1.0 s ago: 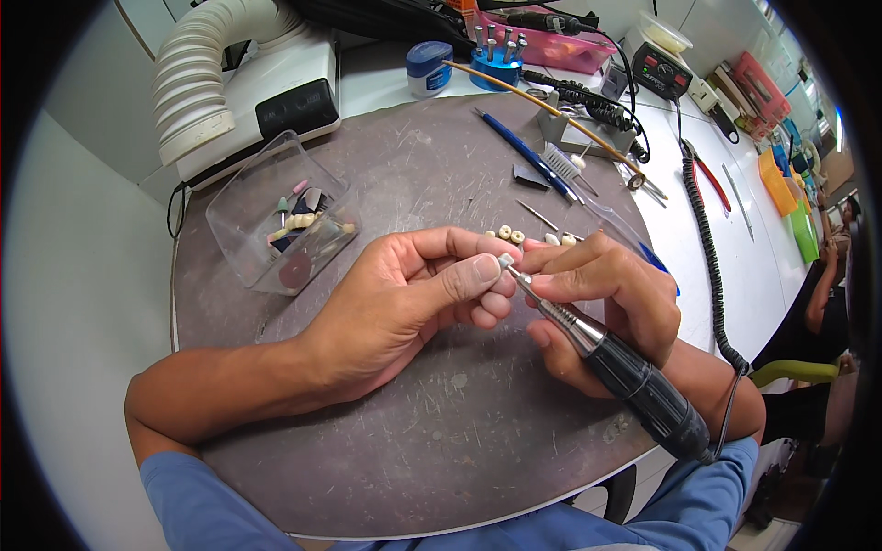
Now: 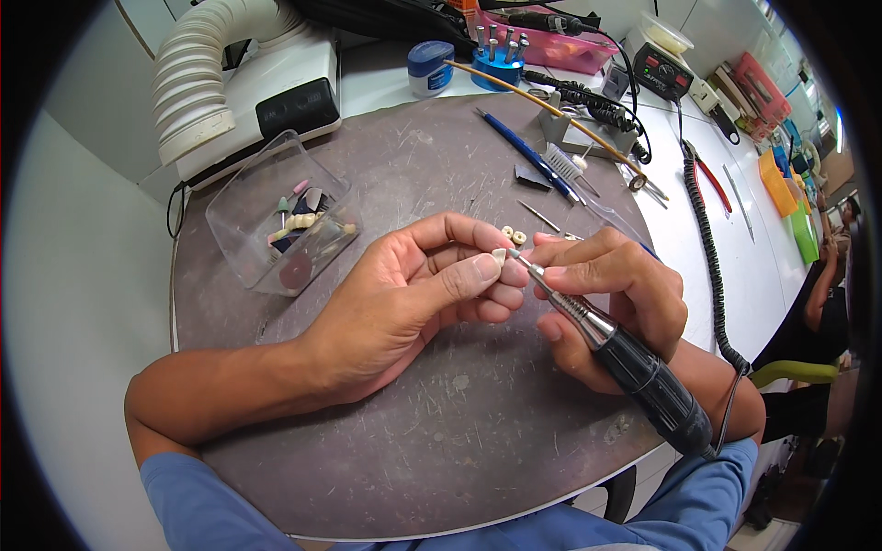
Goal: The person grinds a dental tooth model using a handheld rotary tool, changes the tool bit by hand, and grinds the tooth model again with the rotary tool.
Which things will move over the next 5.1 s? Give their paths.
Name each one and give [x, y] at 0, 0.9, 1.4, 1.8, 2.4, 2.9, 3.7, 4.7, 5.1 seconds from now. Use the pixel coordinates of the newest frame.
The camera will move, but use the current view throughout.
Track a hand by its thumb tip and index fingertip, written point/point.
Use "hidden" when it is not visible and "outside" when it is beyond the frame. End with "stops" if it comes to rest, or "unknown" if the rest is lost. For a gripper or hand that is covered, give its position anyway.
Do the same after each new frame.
black and silver rotary tool: [627, 364] [625, 368] [625, 368] [627, 366] [626, 365] [624, 367] [629, 370] [635, 327] [631, 324]
small ivory dental tooth model: [499, 256] [503, 264] [504, 264] [504, 265] [503, 263] [503, 262] [506, 268] [514, 275] [518, 282]
left hand: [495, 256]/[506, 245] [496, 263]/[513, 249] [497, 262]/[514, 248] [494, 262]/[512, 247] [494, 261]/[511, 247] [493, 261]/[510, 247] [496, 262]/[501, 247] [504, 279]/[524, 259] [505, 285]/[525, 264]
right hand: [543, 311]/[554, 267] [542, 325]/[552, 277] [540, 329]/[550, 280] [542, 325]/[552, 273] [543, 328]/[554, 277] [540, 326]/[551, 274] [546, 329]/[556, 280] [545, 283]/[556, 227] [537, 284]/[550, 225]

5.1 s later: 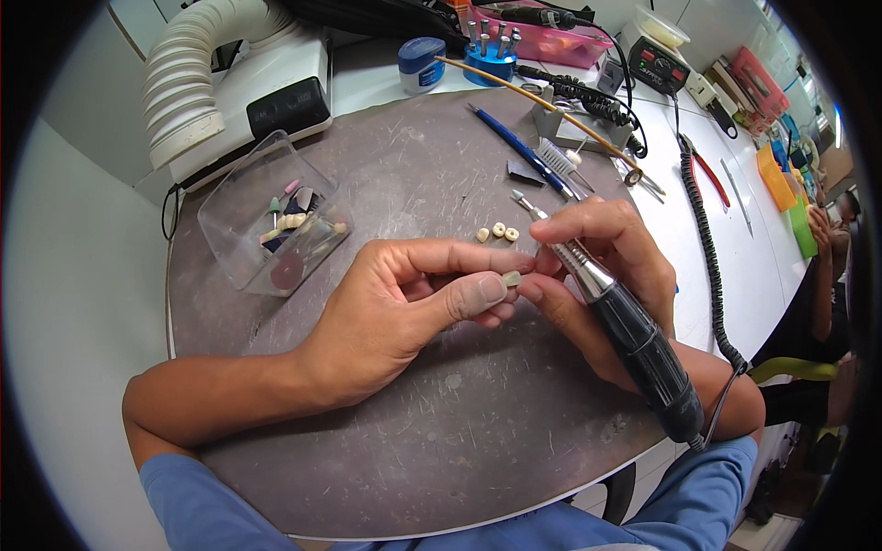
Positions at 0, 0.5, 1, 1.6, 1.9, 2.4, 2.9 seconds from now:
black and silver rotary tool: [626, 322] [631, 366] [628, 366] [629, 369] [626, 362] [626, 366] [629, 359]
right hand: [530, 282]/[542, 222] [549, 321]/[561, 271] [542, 329]/[555, 285] [546, 326]/[551, 282] [545, 318]/[546, 283] [541, 322]/[546, 282] [549, 320]/[558, 265]

